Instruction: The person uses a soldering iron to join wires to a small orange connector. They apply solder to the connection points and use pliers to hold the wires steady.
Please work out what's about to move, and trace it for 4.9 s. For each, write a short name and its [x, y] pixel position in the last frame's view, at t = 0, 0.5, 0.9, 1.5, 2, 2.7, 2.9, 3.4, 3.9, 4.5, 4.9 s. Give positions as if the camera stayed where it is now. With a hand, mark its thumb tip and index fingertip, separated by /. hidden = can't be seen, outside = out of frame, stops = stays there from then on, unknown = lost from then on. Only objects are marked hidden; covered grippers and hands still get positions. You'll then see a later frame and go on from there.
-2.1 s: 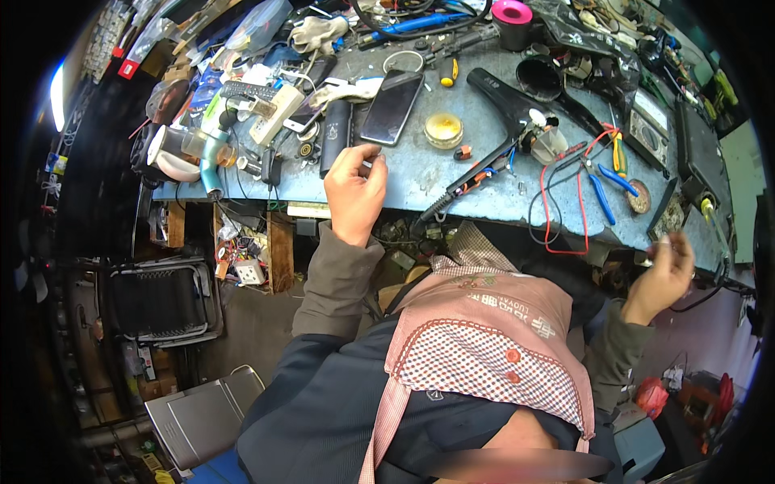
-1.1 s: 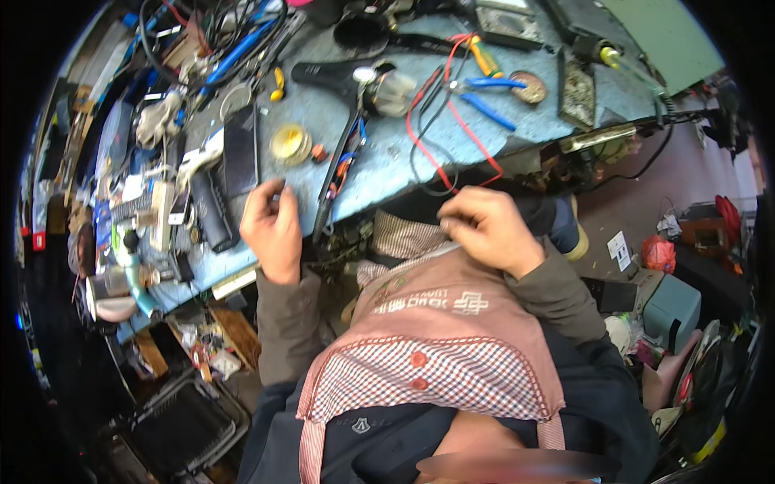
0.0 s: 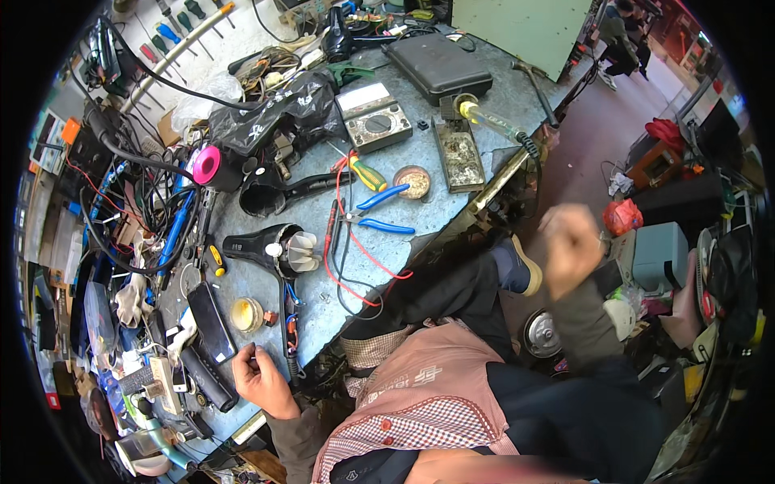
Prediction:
black plastic tool case: [438, 65] [436, 64] [410, 71] [410, 71] [393, 77] [440, 63] [443, 64] [487, 79] [495, 80] [507, 96] [534, 132]
slim metal locking forceps: hidden hidden hidden hidden hidden hidden hidden hidden [548, 98] [548, 133] [588, 174]
left hand: [255, 350]/[252, 345] [256, 348]/[252, 345] [254, 352]/[250, 347] [255, 348]/[252, 344] [256, 346]/[251, 343] [255, 346]/[251, 343] [254, 340]/[250, 336] [254, 346]/[249, 342] [252, 343]/[246, 339] [362, 331]/[358, 313] [454, 198]/[448, 194]
right hand: [551, 224]/[550, 220] [465, 84]/[482, 57] [443, 39]/[437, 21] [438, 60]/[440, 57] [387, 89]/[369, 68] [481, 65]/[492, 74] [466, 65]/[477, 72] [516, 93]/[522, 99] [527, 89]/[539, 102] [538, 104]/[537, 116] [579, 153]/[574, 160]

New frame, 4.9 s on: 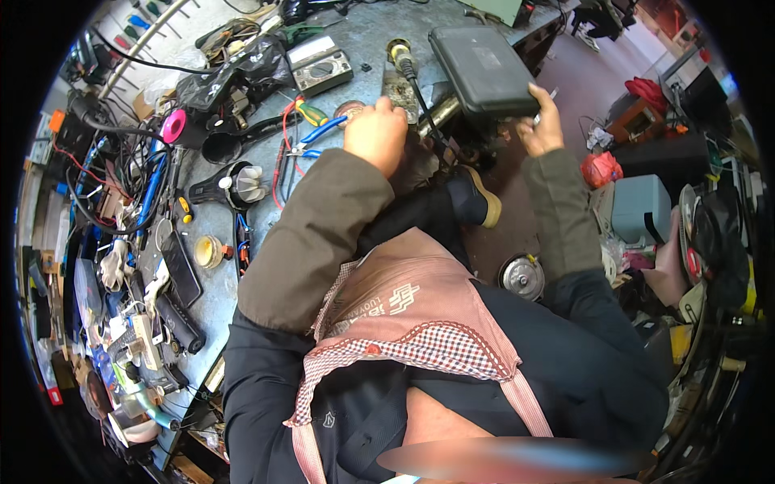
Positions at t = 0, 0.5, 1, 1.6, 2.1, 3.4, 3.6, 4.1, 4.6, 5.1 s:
black plastic tool case: [484, 70] [496, 228] [420, 206] hidden hidden hidden hidden hidden hidden hidden
slim metal locking forceps: [544, 108] [548, 262] [481, 214] [393, 219] [333, 266] [325, 249] [322, 241] [321, 235] [318, 240] [313, 228]
left hand: [397, 129]/[391, 126] [410, 88]/[397, 87] [370, 287]/[364, 275] [329, 276]/[332, 272] [311, 250]/[319, 251] [281, 223]/[274, 217] [284, 218]/[277, 211] [287, 216]/[280, 207] [312, 232]/[312, 227] [338, 244]/[315, 218]
right hand: [532, 87]/[528, 95] [543, 257]/[527, 249] [469, 210]/[464, 211] [393, 220]/[381, 227] [359, 273]/[325, 268] [338, 273]/[315, 239] [333, 264]/[311, 233] [334, 254]/[311, 230] [331, 264]/[314, 230] [325, 251]/[318, 229]

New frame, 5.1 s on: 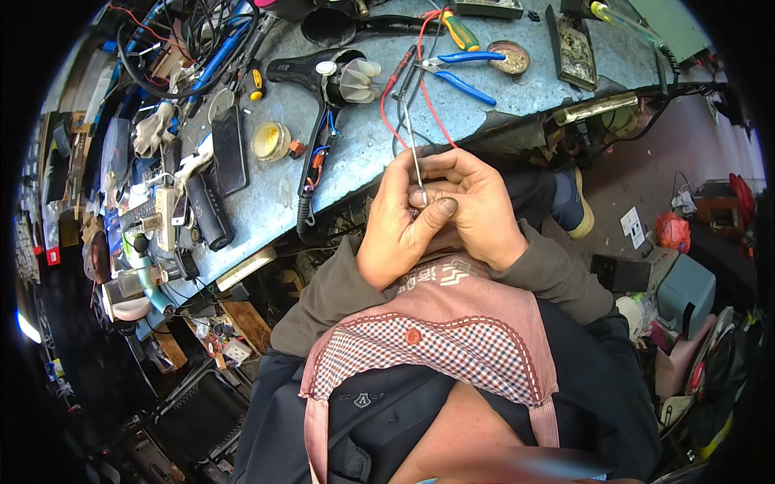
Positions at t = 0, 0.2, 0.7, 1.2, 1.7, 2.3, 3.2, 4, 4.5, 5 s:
soldering iron with clear handle and yellow collar: [620, 23] [620, 23] [627, 22] [639, 75] [632, 72] [608, 81] [452, 130] stops
slim metal locking forceps: [415, 163] [405, 156] [380, 134] [337, 190] [336, 187] [346, 185] [352, 181] [359, 176] stops
tiny dark electronic component: hidden hidden [394, 75] [349, 144] [342, 140] [350, 134] [357, 132] stops
left hand: [443, 198]/[421, 152] [407, 180]/[413, 162] [362, 153]/[385, 157] [322, 209]/[343, 202] [316, 202]/[342, 199] [335, 202]/[349, 195] [347, 198]/[353, 194] [373, 202]/[355, 186] stops
right hand: [420, 197]/[419, 166] [413, 199]/[408, 176] [610, 21]/[616, 14] [626, 59]/[631, 59] [618, 59]/[622, 58] [602, 79]/[612, 70] [461, 123]/[461, 114] [465, 115]/[460, 117] stops

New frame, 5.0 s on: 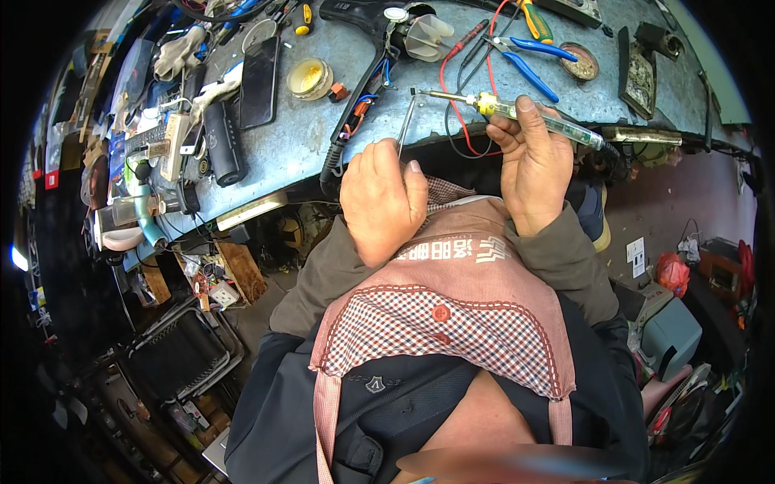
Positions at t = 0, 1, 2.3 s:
soldering iron with clear handle and yellow collar: [518, 113] [591, 127] [538, 122]
left hand: [414, 167]/[397, 148] [389, 161]/[383, 147] [390, 154]/[391, 147]
right hand: [525, 104]/[521, 103] [604, 126]/[608, 115] [546, 117]/[548, 109]

